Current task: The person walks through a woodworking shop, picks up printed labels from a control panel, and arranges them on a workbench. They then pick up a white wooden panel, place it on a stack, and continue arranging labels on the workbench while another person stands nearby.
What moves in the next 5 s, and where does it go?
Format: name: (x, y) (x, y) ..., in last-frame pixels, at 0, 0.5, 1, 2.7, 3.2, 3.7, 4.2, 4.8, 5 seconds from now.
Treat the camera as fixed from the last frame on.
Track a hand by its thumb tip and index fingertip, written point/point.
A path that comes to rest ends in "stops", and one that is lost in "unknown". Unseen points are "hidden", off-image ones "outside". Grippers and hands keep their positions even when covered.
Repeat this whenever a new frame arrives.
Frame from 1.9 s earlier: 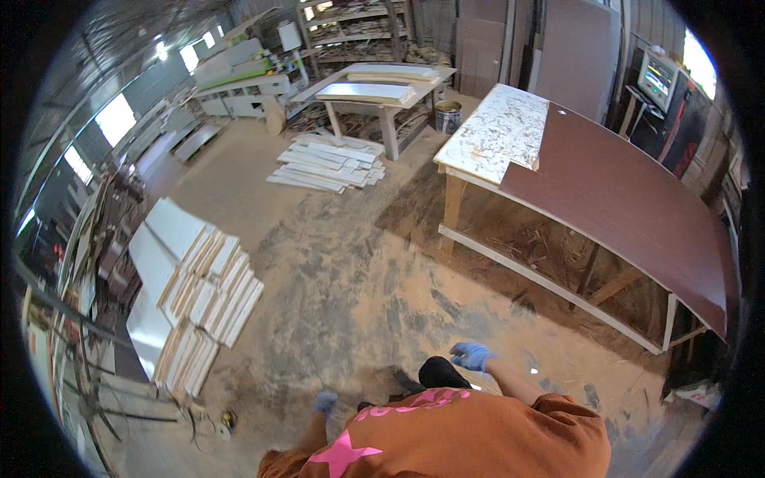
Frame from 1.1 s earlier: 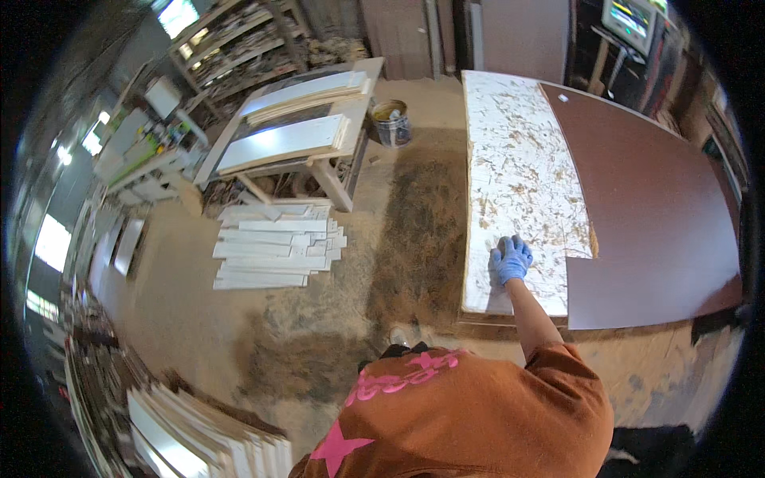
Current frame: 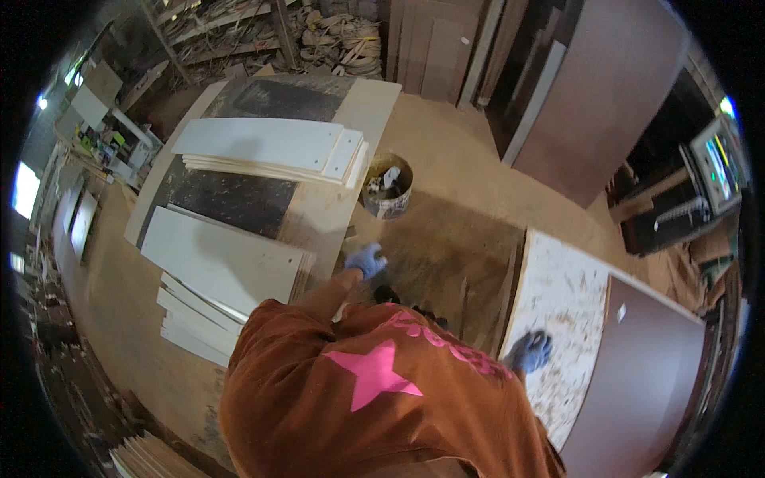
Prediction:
white printed label strip: hidden hidden hidden hidden (692, 173) (692, 169) (689, 164) (695, 176) (693, 194)
left hand: (385, 261)/(376, 246) (355, 184)/(330, 168) (412, 177)/(401, 161) (686, 142)/(679, 147) (686, 142)/(681, 142) (685, 150)/(691, 144) (688, 151)/(691, 143) (686, 150)/(691, 146) (693, 172)/(698, 171)
right hand: (530, 334)/(542, 334) (545, 245)/(552, 244) (523, 180)/(525, 182) (692, 182)/(696, 183) (689, 177)/(695, 177) (690, 175)/(695, 177) (687, 173)/(690, 171) (694, 188)/(696, 187) (689, 202)/(693, 202)

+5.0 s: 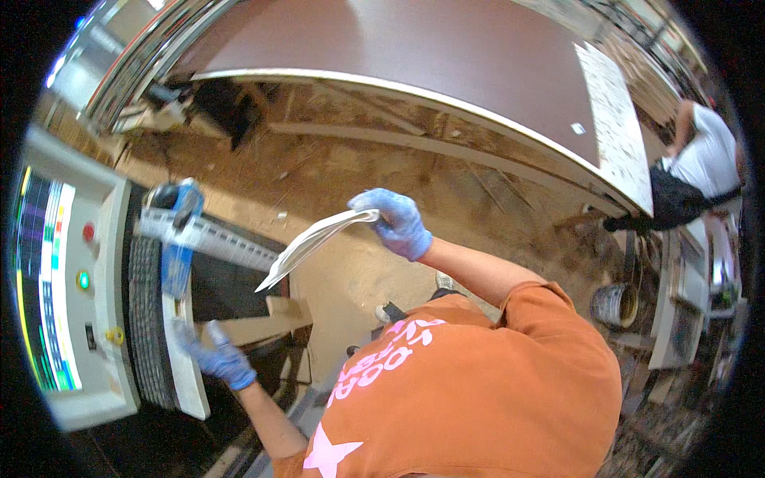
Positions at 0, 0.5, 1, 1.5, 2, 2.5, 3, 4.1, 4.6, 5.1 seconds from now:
white printed label strip: (313, 239) (583, 198) (625, 231) (648, 242) (666, 257) (671, 257) (685, 254) (683, 271) (686, 269) (685, 276)
left hand: (212, 322)/(182, 319) (568, 200)/(572, 206) (623, 244)/(620, 238) (648, 238)/(642, 240) (665, 248)/(661, 251) (661, 241)/(660, 244) (682, 254)/(679, 251) (676, 255)/(674, 257) (680, 250)/(679, 251) (680, 249)/(676, 258)
right hand: (364, 218)/(356, 209) (602, 231)/(607, 222) (629, 258)/(632, 256) (646, 255)/(647, 254) (666, 276)/(665, 273) (684, 285)/(682, 283) (685, 271)/(686, 269) (694, 284)/(693, 281) (697, 284)/(696, 279) (696, 288)/(694, 285)

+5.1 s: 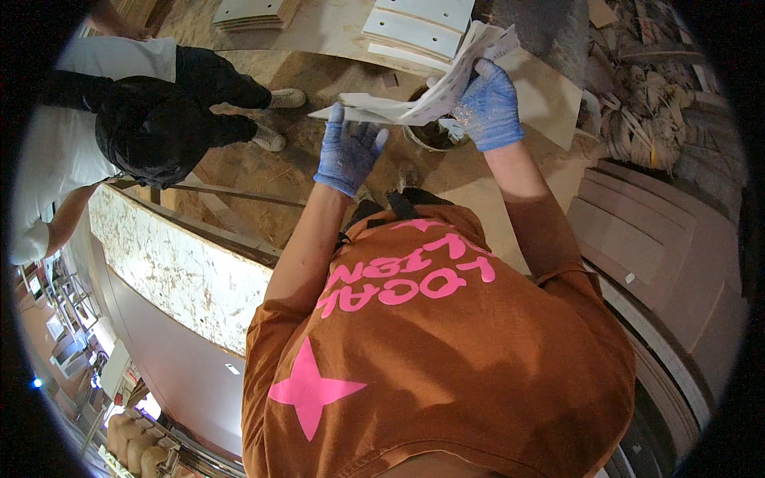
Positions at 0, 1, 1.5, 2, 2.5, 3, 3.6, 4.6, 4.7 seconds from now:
white printed label strip: (421, 108) (367, 164) (381, 202) (381, 191) (339, 168) (209, 278) (181, 284) (231, 275) (230, 281)
small white label piece: hidden (453, 125) (453, 125) (451, 127) (431, 120) (359, 131) (267, 108) hidden hidden
left hand: (339, 112)/(365, 106) (363, 166)/(360, 160) (383, 207)/(381, 207) (386, 201)/(383, 199) (353, 183)/(333, 174) (206, 279)/(191, 278) (178, 292)/(175, 294) (223, 298)/(223, 296) (224, 303)/(225, 301)
right hand: (475, 61)/(460, 44) (433, 180)/(427, 178) (461, 161)/(463, 159) (452, 134)/(453, 134) (437, 120)/(433, 112) (360, 133)/(352, 127) (261, 111)/(256, 111) (83, 73)/(81, 82) unknown

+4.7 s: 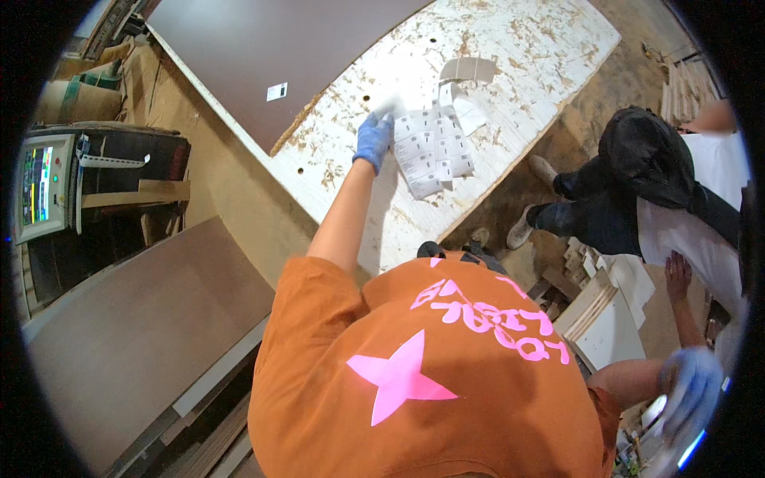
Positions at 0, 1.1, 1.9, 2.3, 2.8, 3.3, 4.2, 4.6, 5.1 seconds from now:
white printed label strip: (414, 146) (386, 161) (368, 145) stops
white printed label strip: (454, 143) (454, 143) (454, 143) (454, 143) (459, 122) (478, 150) (502, 109) (504, 137) (545, 153)
small white label piece: hidden (491, 171) (486, 184) (471, 186) (506, 158) (471, 129) hidden hidden hidden
left hand: (390, 114)/(389, 109) (371, 130)/(372, 124) (477, 188)/(474, 185) (462, 190)/(458, 192) (451, 117)/(428, 106) (468, 152)/(460, 132) (493, 139)/(488, 126) (441, 100)/(421, 73) (428, 39)/(416, 24)
right hand: (701, 388)/(700, 388) (504, 181)/(504, 165) (494, 199)/(488, 191) (491, 184)/(490, 175) (516, 160)/(511, 157) (488, 130)/(487, 131) (507, 139)/(521, 122) (505, 155)/(506, 152) (543, 158)/(543, 153)

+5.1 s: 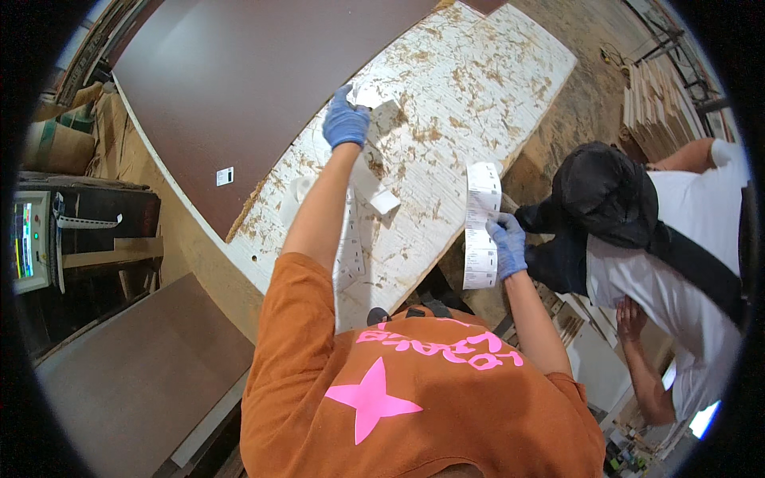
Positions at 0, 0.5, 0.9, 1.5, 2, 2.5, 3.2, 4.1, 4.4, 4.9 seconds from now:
white printed label strip: (294, 201) (294, 201) (294, 201) (294, 201) (309, 233) (351, 242) (287, 262) (324, 245) (355, 231) (414, 146)
white printed label strip: (482, 227) (487, 152) (493, 148) (479, 124) (476, 129) stops
white printed label strip: (368, 161) (429, 159) (455, 136) (400, 137) stops
white printed label strip: (350, 239) (350, 239) (350, 239) (350, 239) (350, 239) (350, 239) (367, 219) (446, 105) (521, 52) (514, 80)
left hand: (362, 108)/(350, 91) (392, 171)/(382, 152) (436, 178)/(429, 148) (351, 182)/(324, 163) (304, 229)/(273, 226) (336, 217)/(331, 199) (270, 242)/(266, 222) (307, 235)/(303, 218) (336, 222)/(328, 203) (395, 158)/(384, 142)
right hand: (487, 219)/(488, 213) (491, 151)/(494, 145) (495, 162)/(498, 158) (481, 138)/(494, 124) (494, 157)/(500, 143) (385, 279)/(383, 265) (394, 278)/(388, 268) (503, 96)/(500, 100) (554, 59)/(554, 60) (502, 133)/(505, 126)

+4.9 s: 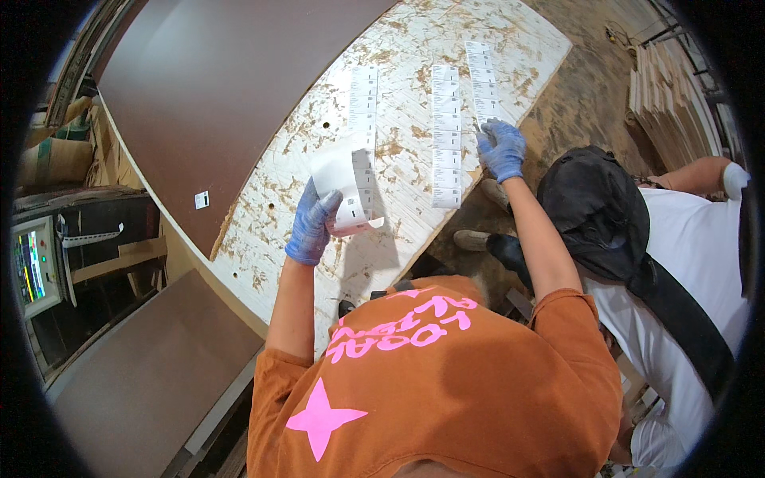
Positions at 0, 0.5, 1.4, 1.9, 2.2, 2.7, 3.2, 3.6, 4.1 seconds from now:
white printed label strip: (347, 189) (351, 200) (451, 115) (445, 114) (438, 118) (445, 111) (424, 111) (440, 111) (437, 115)
white printed label strip: (483, 84) (495, 96) stops
left hand: (337, 195)/(335, 167) (341, 195)/(343, 168) outside unknown
right hand: (479, 137)/(484, 127) (429, 157)/(441, 133) (454, 159)/(456, 153) (453, 163)/(454, 159) (451, 160)/(450, 154) (453, 161)/(455, 152) (440, 160)/(437, 153) (451, 161)/(450, 158) (449, 160)/(449, 155)

